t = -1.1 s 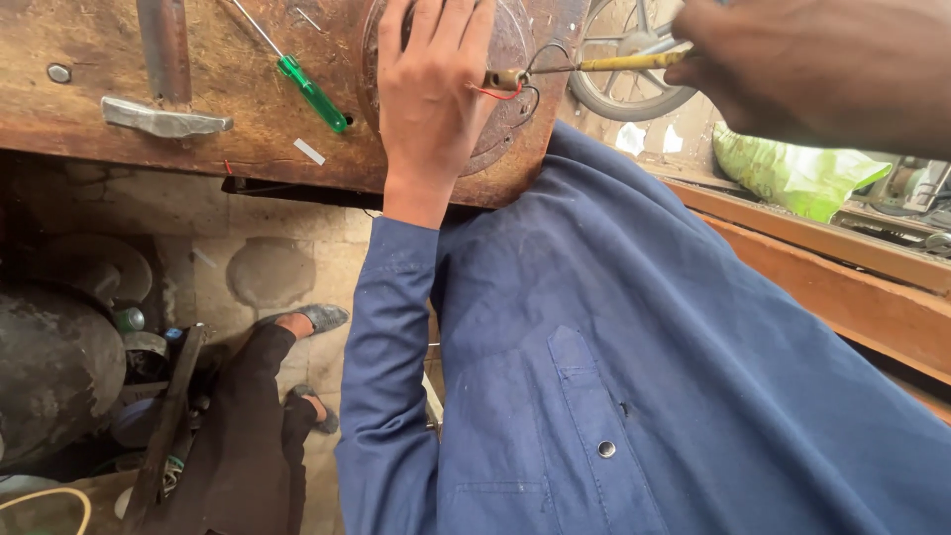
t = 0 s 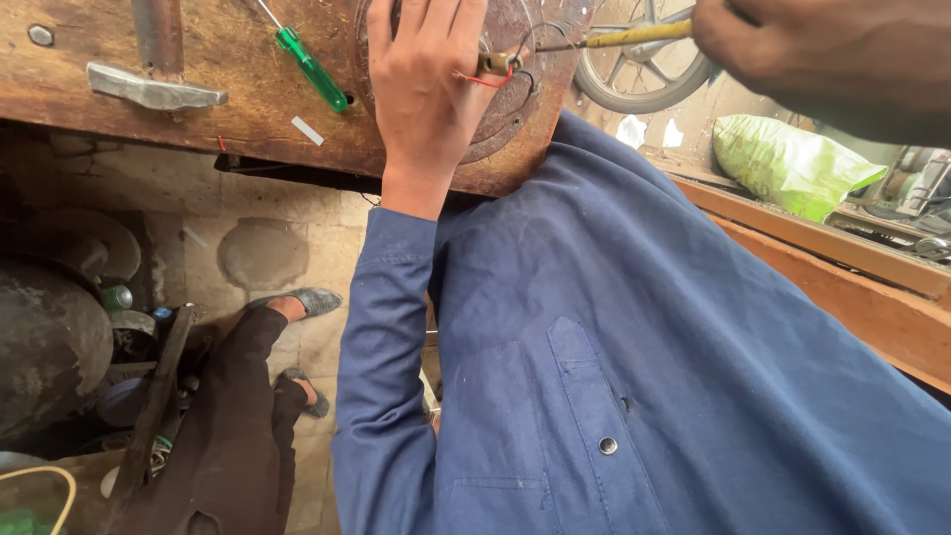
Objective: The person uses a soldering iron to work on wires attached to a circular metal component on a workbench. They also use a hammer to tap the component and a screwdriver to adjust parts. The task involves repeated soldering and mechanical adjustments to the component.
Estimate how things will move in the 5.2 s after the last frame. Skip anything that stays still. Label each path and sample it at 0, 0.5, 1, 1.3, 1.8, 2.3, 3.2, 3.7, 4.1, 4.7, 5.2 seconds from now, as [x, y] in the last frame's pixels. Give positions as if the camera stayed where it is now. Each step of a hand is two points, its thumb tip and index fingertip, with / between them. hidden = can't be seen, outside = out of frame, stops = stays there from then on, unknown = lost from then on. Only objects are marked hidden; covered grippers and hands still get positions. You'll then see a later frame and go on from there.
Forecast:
long screwdriver with yellow shaft and green handle: [646, 34] [660, 21] [643, 53] [624, 97] [650, 47] [623, 43] [657, 14] [663, 20] [677, 20] [647, 20] outside
round metal motor housing with shaft and wires: [461, 62] [455, 64] [458, 64] [472, 65] [475, 63] [452, 57] [468, 47] [451, 53] [462, 58] [455, 50] [446, 41]
left hand: [509, 49]/outside [484, 48]/outside [500, 49]/[477, 7] [517, 45]/[485, 25] [492, 53]/[488, 27] [495, 48]/outside [516, 38]/outside [499, 45]/outside [514, 40]/[493, 14] [504, 33]/outside [487, 1]/outside
right hand: [758, 50]/[739, 17] [744, 44]/[727, 12] [743, 65]/[712, 20] [696, 132]/[669, 92] [708, 56]/[714, 34] [717, 81]/[694, 49] [706, 46]/[721, 10] [703, 27]/[692, 0] [730, 38]/[719, 34] [720, 43]/[725, 28] [705, 42]/outside

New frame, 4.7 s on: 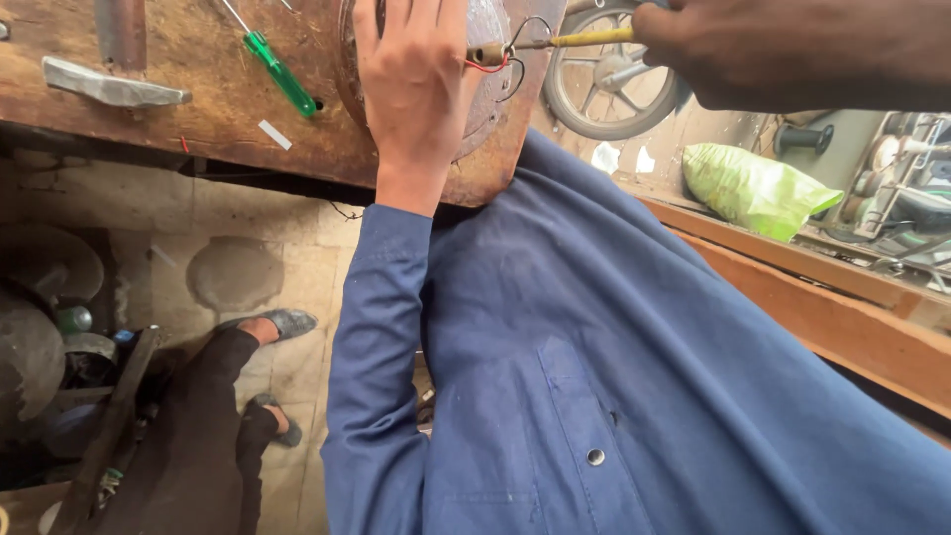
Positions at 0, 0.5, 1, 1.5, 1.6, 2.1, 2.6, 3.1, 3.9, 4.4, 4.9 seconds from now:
long screwdriver with yellow shaft and green handle: [612, 36] [614, 7] [568, 113] [566, 117] [563, 123] [554, 132] [583, 99] [588, 90] [606, 81] [625, 32] [623, 31]
round metal motor housing with shaft and wires: [428, 59] [418, 49] [411, 52] [401, 57] [404, 55] [413, 52] [412, 50] [416, 44] [423, 38] stops
left hand: [476, 45]/outside [458, 12]/outside [428, 8]/outside [415, 16]/outside [419, 8]/outside [425, 0]/outside [426, 10]/outside outside outside outside outside
right hand: [682, 57]/[685, 44] [667, 55]/[674, 12] [608, 153]/[601, 119] [604, 156]/[596, 124] [601, 160]/[593, 128] [599, 164]/[590, 132] [622, 131]/[616, 102] [629, 122]/[624, 96] [651, 116]/[643, 89] [678, 33]/[680, 24] [678, 41]/[694, 12]

